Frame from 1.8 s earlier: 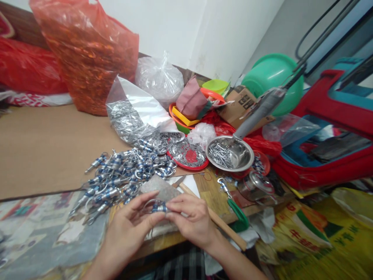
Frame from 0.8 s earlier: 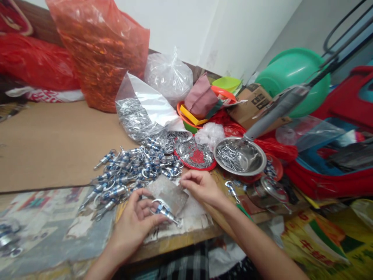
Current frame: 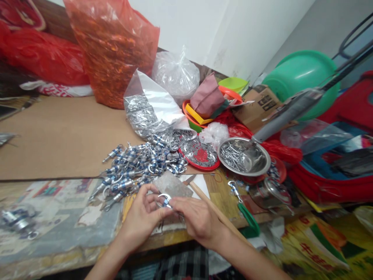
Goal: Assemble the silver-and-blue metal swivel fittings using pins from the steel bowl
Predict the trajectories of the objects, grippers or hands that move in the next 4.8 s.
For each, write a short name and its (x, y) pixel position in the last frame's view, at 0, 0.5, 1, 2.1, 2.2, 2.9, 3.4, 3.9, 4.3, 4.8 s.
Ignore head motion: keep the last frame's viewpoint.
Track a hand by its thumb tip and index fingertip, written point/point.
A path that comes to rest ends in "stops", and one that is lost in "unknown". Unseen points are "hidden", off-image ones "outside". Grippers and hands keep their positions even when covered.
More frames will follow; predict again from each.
small hammer with wooden handle: (216, 210) (216, 210) (216, 210) (216, 210) (216, 210) (217, 214) (230, 211) (228, 230) (225, 210) (227, 211)
silver-and-blue swivel fitting: (167, 203) (167, 204) (166, 204) (169, 204) (169, 204) (170, 205) (170, 205) (170, 206) (175, 207) (171, 200)
left hand: (171, 207)/(157, 192) (171, 208)/(157, 193) (172, 208)/(158, 193) (173, 208)/(158, 193) (172, 209)/(158, 193) (173, 208)/(159, 192) (173, 208)/(159, 192) (173, 207)/(161, 188) (171, 200)/(172, 203) (165, 197)/(167, 197)
right hand: (182, 212)/(168, 209) (185, 218)/(169, 204) (175, 205)/(167, 206) (182, 197)/(174, 202) (183, 200)/(174, 206) (200, 198)/(194, 188) (219, 211)/(212, 191) (214, 220)/(202, 205) (206, 182)/(202, 177) (201, 159)/(199, 158)

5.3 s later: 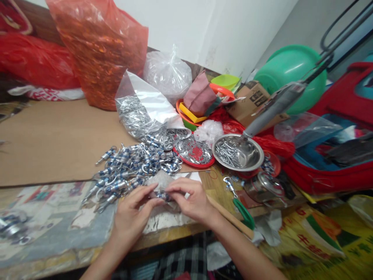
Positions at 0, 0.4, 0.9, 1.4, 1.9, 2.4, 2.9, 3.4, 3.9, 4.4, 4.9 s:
silver-and-blue swivel fitting: (162, 196) (163, 196) (164, 200) (161, 207) (163, 205) stops
left hand: (159, 198)/(160, 186) (159, 198)/(163, 196) (160, 198)/(162, 202) (158, 201)/(159, 203) (167, 204)/(156, 181) stops
right hand: (171, 192)/(164, 193) (170, 199)/(164, 196) (176, 208)/(165, 206) (172, 210)/(160, 209) (200, 156)/(199, 155) (202, 153)/(198, 149) (193, 155)/(191, 152) (169, 198)/(163, 199) (159, 199)/(158, 198) (195, 191)/(195, 178) (201, 204)/(193, 189)

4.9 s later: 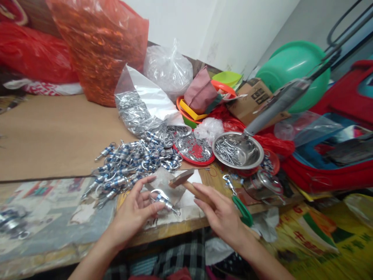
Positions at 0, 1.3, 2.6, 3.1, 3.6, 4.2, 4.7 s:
small hammer with wooden handle: (213, 205) (182, 197) (216, 200) (211, 200) stops
silver-and-blue swivel fitting: (164, 201) (163, 200) hidden (35, 195) stops
silver-and-blue swivel fitting: hidden hidden hidden (105, 177) (131, 185) (163, 194) (162, 196)
right hand: (201, 201)/(194, 186) (166, 191)/(161, 171) (201, 189)/(198, 181) (188, 148)/(187, 142) (189, 150)/(187, 150) (189, 160)/(187, 159) (167, 195)/(166, 189)

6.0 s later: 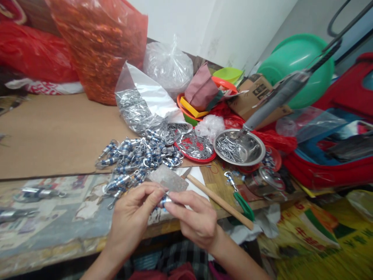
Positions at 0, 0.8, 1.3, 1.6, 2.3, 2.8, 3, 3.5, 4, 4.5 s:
silver-and-blue swivel fitting: (165, 201) (167, 200) (166, 198) (165, 198) (162, 197) (167, 213) (167, 212) (168, 216) (176, 222) (168, 202)
left hand: (161, 192)/(164, 198) (166, 195)/(159, 176) (167, 194)/(158, 175) (167, 196)/(151, 175) (166, 203)/(163, 184) (164, 205)/(171, 205) (165, 204)/(172, 205) (166, 203)/(174, 208) (170, 217)/(171, 197) (165, 196)/(154, 184)
right hand: (179, 212)/(163, 208) (196, 154)/(190, 150) (197, 146)/(193, 146) (181, 184)/(176, 184) (169, 196)/(169, 181) (175, 204)/(180, 199) (175, 207)/(179, 200) (173, 213)/(179, 205) (177, 209)/(186, 194) (174, 178)/(170, 173)

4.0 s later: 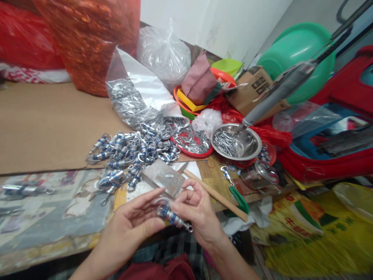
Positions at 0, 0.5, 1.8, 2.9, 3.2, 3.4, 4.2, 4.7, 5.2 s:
small hammer with wooden handle: (213, 193) (213, 193) (213, 193) (213, 208) (209, 190) (212, 199) stops
silver-and-blue swivel fitting: (172, 217) (163, 197) (162, 195) (163, 193) (163, 194) (163, 194) (167, 190) (165, 194) (170, 195)
left hand: (165, 212)/(166, 193) (160, 192)/(148, 180) (161, 191)/(147, 178) (161, 191)/(147, 178) (160, 191)/(158, 187) (159, 191)/(160, 191) (163, 190)/(165, 177) (164, 194)/(171, 194) (165, 195)/(168, 198)
right hand: (173, 205)/(183, 189) (170, 173)/(166, 168) (156, 184)/(157, 171) (202, 207)/(189, 189) (200, 186)/(196, 175) (197, 163)/(193, 162) (182, 163)/(177, 164) (171, 191)/(163, 194) (181, 203)/(168, 204)

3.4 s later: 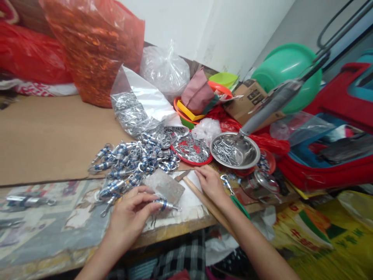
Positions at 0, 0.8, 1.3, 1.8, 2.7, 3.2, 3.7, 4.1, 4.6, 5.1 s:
small hammer with wooden handle: (208, 203) (208, 203) (208, 203) (208, 203) (208, 203) (208, 203) (208, 203) (208, 203) (212, 207) (208, 217)
left hand: (159, 201)/(160, 202) (163, 201)/(165, 188) (164, 205)/(171, 205) (165, 206)/(167, 209) (162, 200)/(153, 187) (158, 201)/(146, 189) (158, 200)/(145, 188) (158, 200)/(144, 188) (158, 200)/(145, 188) (158, 200)/(142, 186)
right hand: (197, 172)/(193, 171) (182, 173)/(177, 173) (171, 202)/(163, 205) (181, 215)/(168, 215) (196, 156)/(191, 152) (175, 180)/(172, 183) (166, 204)/(159, 207) (177, 207)/(163, 201) (201, 202)/(198, 188) (202, 221)/(185, 202)

